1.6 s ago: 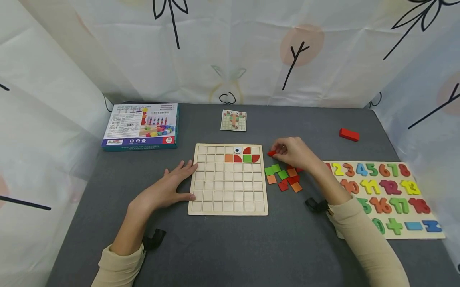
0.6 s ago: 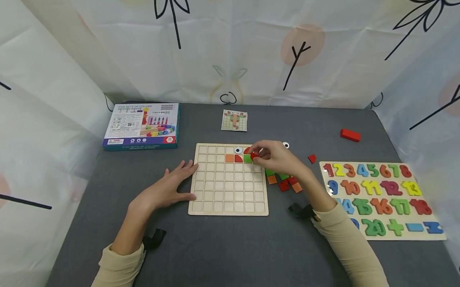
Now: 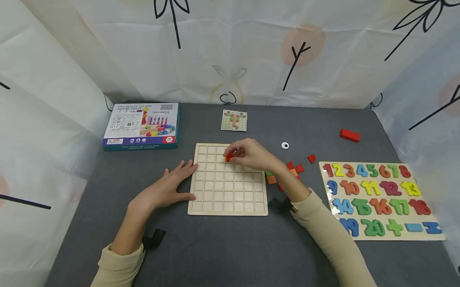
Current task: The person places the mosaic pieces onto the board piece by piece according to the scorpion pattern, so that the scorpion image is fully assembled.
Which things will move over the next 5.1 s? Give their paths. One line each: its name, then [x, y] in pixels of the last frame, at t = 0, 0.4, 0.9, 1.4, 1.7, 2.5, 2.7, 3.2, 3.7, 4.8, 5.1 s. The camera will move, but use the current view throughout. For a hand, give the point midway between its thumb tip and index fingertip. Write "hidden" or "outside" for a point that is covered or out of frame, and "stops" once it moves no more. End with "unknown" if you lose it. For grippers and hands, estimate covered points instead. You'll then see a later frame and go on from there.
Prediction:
red quarter-circle tile: [229, 156] [221, 156] stops
green square tile: hidden hidden hidden hidden hidden hidden hidden [276, 169] [276, 167] [244, 159] [228, 159]
right hand: [226, 159] [218, 158] [216, 159] [218, 159] [218, 160] [250, 161] [262, 165] [274, 171] [274, 169] [243, 161] [226, 161]

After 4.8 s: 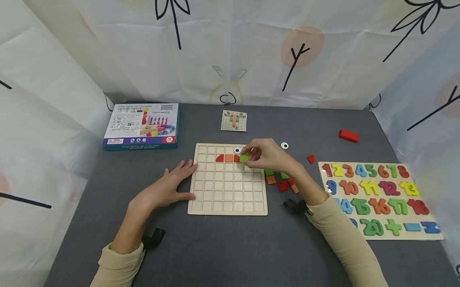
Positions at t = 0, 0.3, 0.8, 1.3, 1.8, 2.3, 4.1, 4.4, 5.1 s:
green square tile: [244, 159] [227, 159] [215, 156] [210, 157] stops
red quarter-circle tile: [290, 165] [290, 165] [290, 165] [290, 165] [290, 165] hidden [267, 158] [253, 156] [221, 150]
right hand: [243, 161] [226, 160] [212, 158] [209, 158] [225, 159] [263, 163] [266, 161] [251, 158] [219, 151]

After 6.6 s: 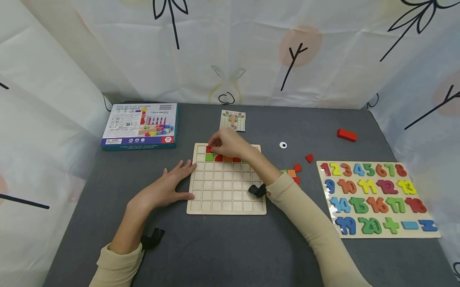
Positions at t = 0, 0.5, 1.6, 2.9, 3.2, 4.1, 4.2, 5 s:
red quarter-circle tile: [309, 158] [309, 158] [310, 157] [303, 156] [293, 154] [250, 157] [243, 157] [203, 158]
right hand: [209, 149] [230, 151] [301, 158] [304, 160] [294, 158] [250, 159] [244, 159] [202, 157]

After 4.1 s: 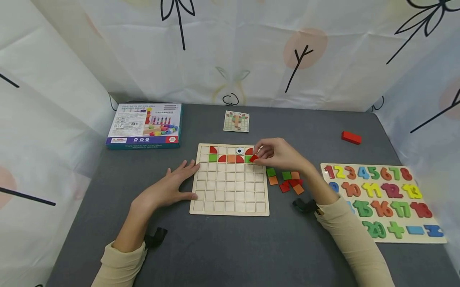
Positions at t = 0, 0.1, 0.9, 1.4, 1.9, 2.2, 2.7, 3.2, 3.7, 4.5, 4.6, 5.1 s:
red quarter-circle tile: [254, 158] [247, 158] [207, 158] stops
green square tile: [287, 175] [287, 175] [287, 175] [287, 175] [287, 175] [287, 175] [287, 175] [287, 175] [287, 175] [287, 173] [287, 173] [276, 168]
right hand: [254, 160] [248, 160] [206, 157] [201, 157] [201, 159] [203, 158] [227, 158] [257, 164] [282, 175] [286, 175] [286, 175] [276, 171]

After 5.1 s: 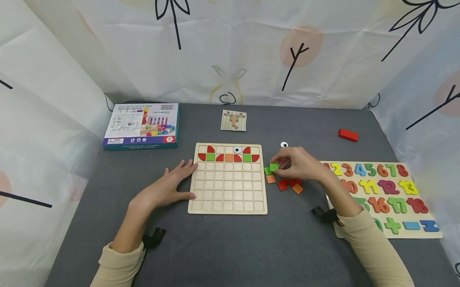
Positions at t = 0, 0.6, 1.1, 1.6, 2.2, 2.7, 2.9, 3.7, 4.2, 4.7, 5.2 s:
green square tile: [274, 167] [239, 166] [222, 166] stops
green square tile: [268, 171] hidden hidden hidden hidden [268, 171] [269, 171] [267, 168] [264, 166] [246, 167] [238, 167]
right hand: [273, 169] [238, 167] [219, 167] [217, 167] [251, 169] [269, 172] [270, 171] [268, 170] [266, 168] [246, 169] [238, 167]

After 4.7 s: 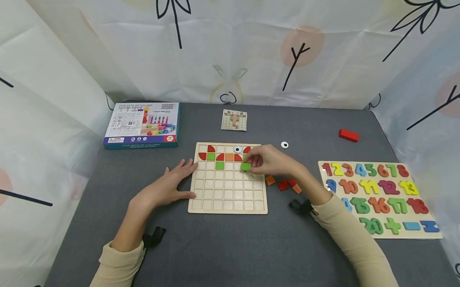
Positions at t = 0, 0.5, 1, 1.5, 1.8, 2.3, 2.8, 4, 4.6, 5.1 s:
round white eye piece: [285, 144] [285, 144] [285, 144] [285, 144] [284, 145] [284, 144] [282, 145] [265, 146] [239, 147] [227, 148]
right hand: [246, 168] [238, 167] [240, 166] [269, 149] [281, 144] [283, 146] [281, 146] [263, 147] [237, 149] [225, 150]

